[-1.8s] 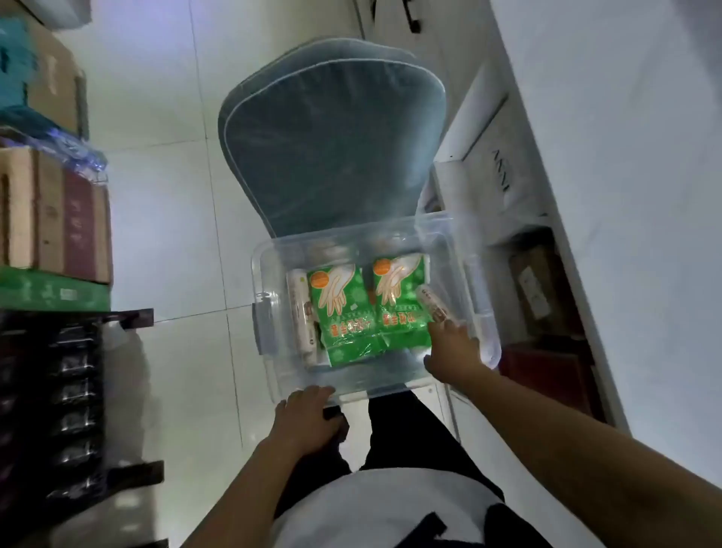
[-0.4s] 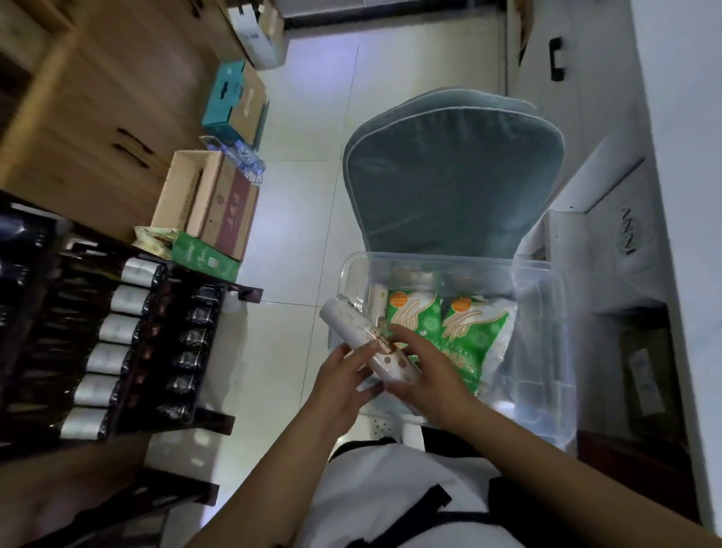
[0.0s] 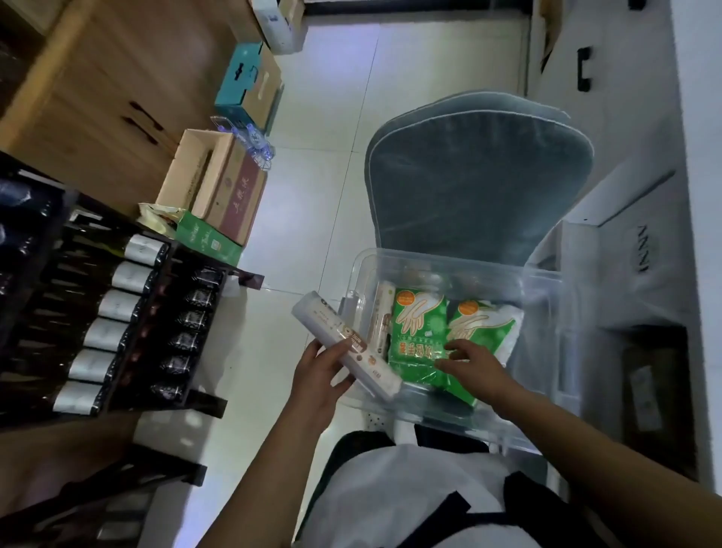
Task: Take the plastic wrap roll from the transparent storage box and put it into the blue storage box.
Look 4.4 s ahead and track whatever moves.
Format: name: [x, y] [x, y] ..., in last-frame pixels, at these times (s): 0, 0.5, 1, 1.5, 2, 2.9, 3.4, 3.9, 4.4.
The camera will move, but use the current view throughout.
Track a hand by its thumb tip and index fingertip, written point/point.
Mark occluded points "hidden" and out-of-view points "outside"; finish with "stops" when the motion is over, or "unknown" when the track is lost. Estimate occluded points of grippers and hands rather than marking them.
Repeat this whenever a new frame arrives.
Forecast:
plastic wrap roll with printed label: [347, 346] [313, 374] [283, 371] [265, 379] [467, 433] outside hidden hidden hidden
plastic wrap roll with printed label: [382, 316] [382, 316] [374, 320] [387, 362] outside hidden hidden hidden outside
left hand: [349, 347]/[341, 333] [311, 369]/[303, 365] [275, 369]/[275, 357] [258, 383]/[262, 358] [481, 453]/[495, 401] unknown
right hand: [433, 363]/[441, 348] [380, 319]/[387, 315] [366, 330]/[381, 324] [383, 392]/[394, 354] outside unknown

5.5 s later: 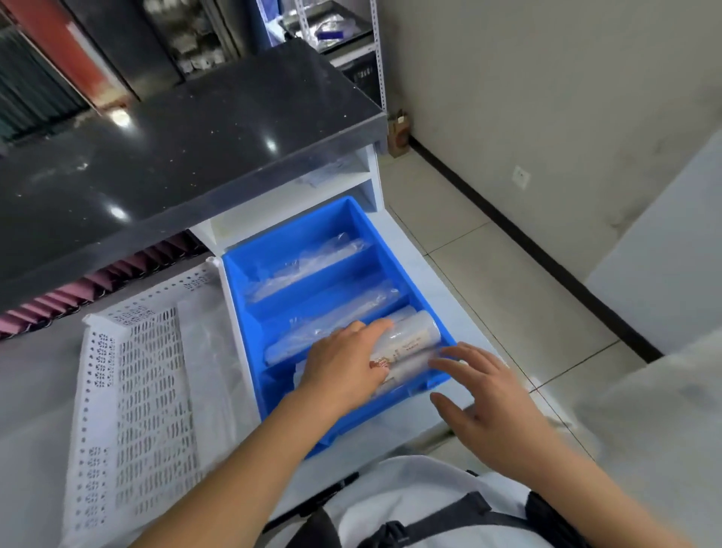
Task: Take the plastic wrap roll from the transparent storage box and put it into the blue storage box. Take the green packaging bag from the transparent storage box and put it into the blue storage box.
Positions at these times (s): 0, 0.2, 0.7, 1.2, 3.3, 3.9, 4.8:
plastic wrap roll with printed label: [378, 348] [376, 345] [363, 359] stops
left hand: [387, 358]/[389, 313] [387, 358]/[386, 311] [311, 358]/[289, 346] [249, 433]/[230, 395] outside outside outside
right hand: [432, 395]/[425, 364] [440, 389]/[429, 356] [379, 377]/[372, 328] [340, 473]/[330, 401] outside outside outside

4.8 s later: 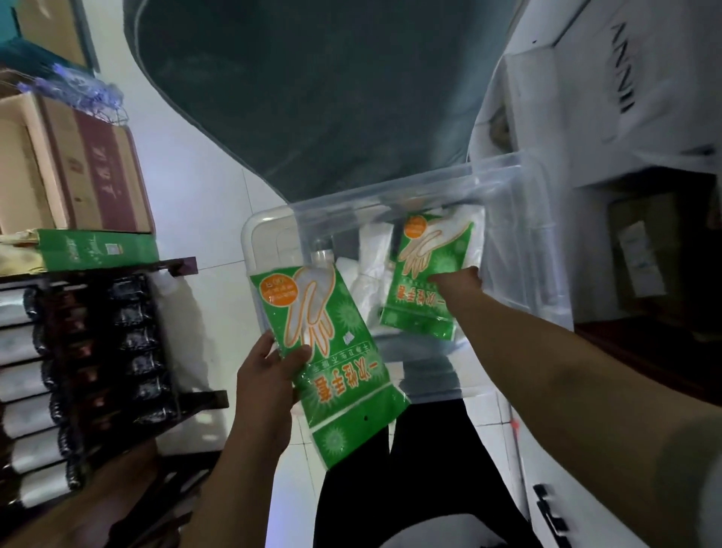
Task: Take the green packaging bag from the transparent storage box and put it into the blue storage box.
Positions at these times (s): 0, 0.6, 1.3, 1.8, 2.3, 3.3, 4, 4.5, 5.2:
green disposable glove packet: [325, 359] [271, 391] outside outside hidden hidden hidden outside outside
green disposable glove packet: [431, 273] [430, 301] outside outside hidden hidden hidden outside outside
left hand: [308, 352]/[300, 325] [246, 381]/[241, 346] outside outside unknown
right hand: [429, 273]/[464, 273] [445, 311]/[446, 306] outside outside unknown

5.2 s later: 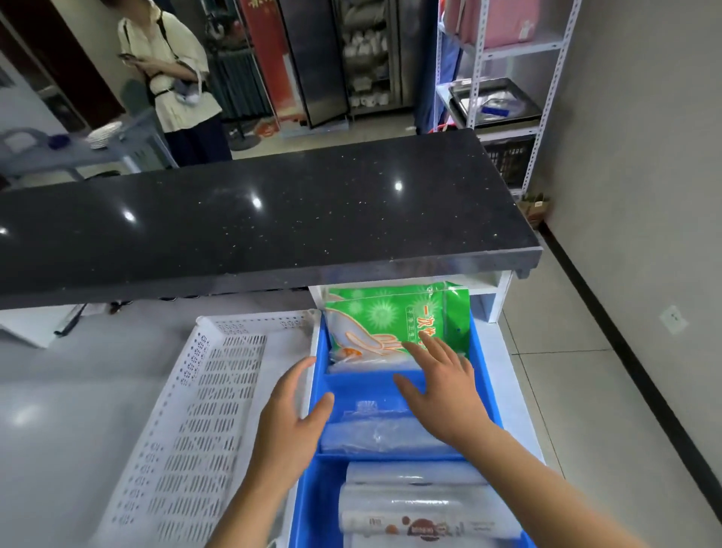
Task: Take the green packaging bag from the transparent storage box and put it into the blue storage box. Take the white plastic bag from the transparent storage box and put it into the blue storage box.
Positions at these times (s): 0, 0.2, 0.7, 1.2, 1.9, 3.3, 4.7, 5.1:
left hand: [326, 398]/[318, 359] [304, 461]/[292, 414] outside outside outside outside outside outside
right hand: [394, 374]/[401, 339] [368, 411]/[372, 375] outside/[237, 535] outside outside outside outside outside

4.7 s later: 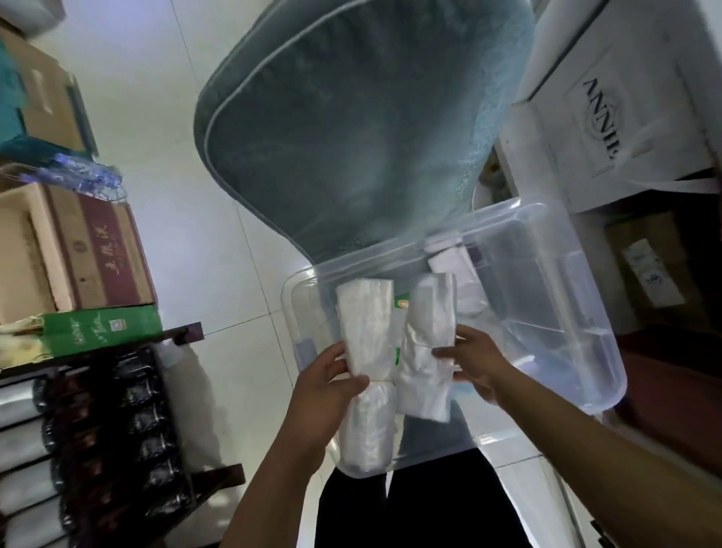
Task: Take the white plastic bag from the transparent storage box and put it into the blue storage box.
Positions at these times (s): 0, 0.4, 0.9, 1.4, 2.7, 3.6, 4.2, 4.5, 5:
shiny white plastic bag bundle: [368, 376] [382, 420] outside outside hidden outside outside outside outside
shiny white plastic bag bundle: [429, 346] [405, 459] outside outside hidden outside outside outside outside
left hand: [365, 382]/[362, 347] [372, 473]/[369, 411] outside unknown
right hand: [431, 355]/[431, 332] [404, 476]/[395, 413] outside outside unknown

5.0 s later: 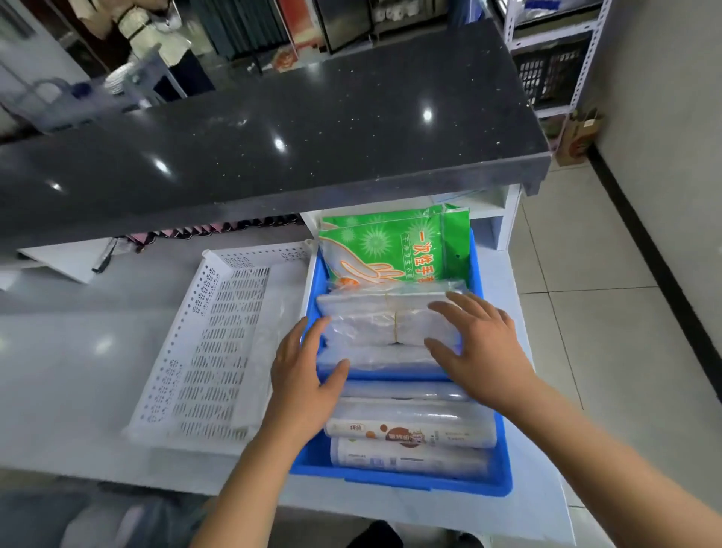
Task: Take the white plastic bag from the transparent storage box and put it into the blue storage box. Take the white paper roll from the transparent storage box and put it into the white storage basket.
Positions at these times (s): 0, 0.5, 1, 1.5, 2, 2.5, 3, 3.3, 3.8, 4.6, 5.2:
white paper roll with rubber band: [91, 533] [91, 533] [91, 533] [91, 533] [91, 533] [91, 533] [91, 533] [91, 533] [98, 534] outside outside
left hand: [343, 361]/[328, 320] [259, 495]/[236, 433] outside outside outside outside outside outside outside outside outside
right hand: [427, 340]/[428, 305] [294, 492]/[302, 431] outside outside outside outside outside outside outside/[106, 511] outside outside

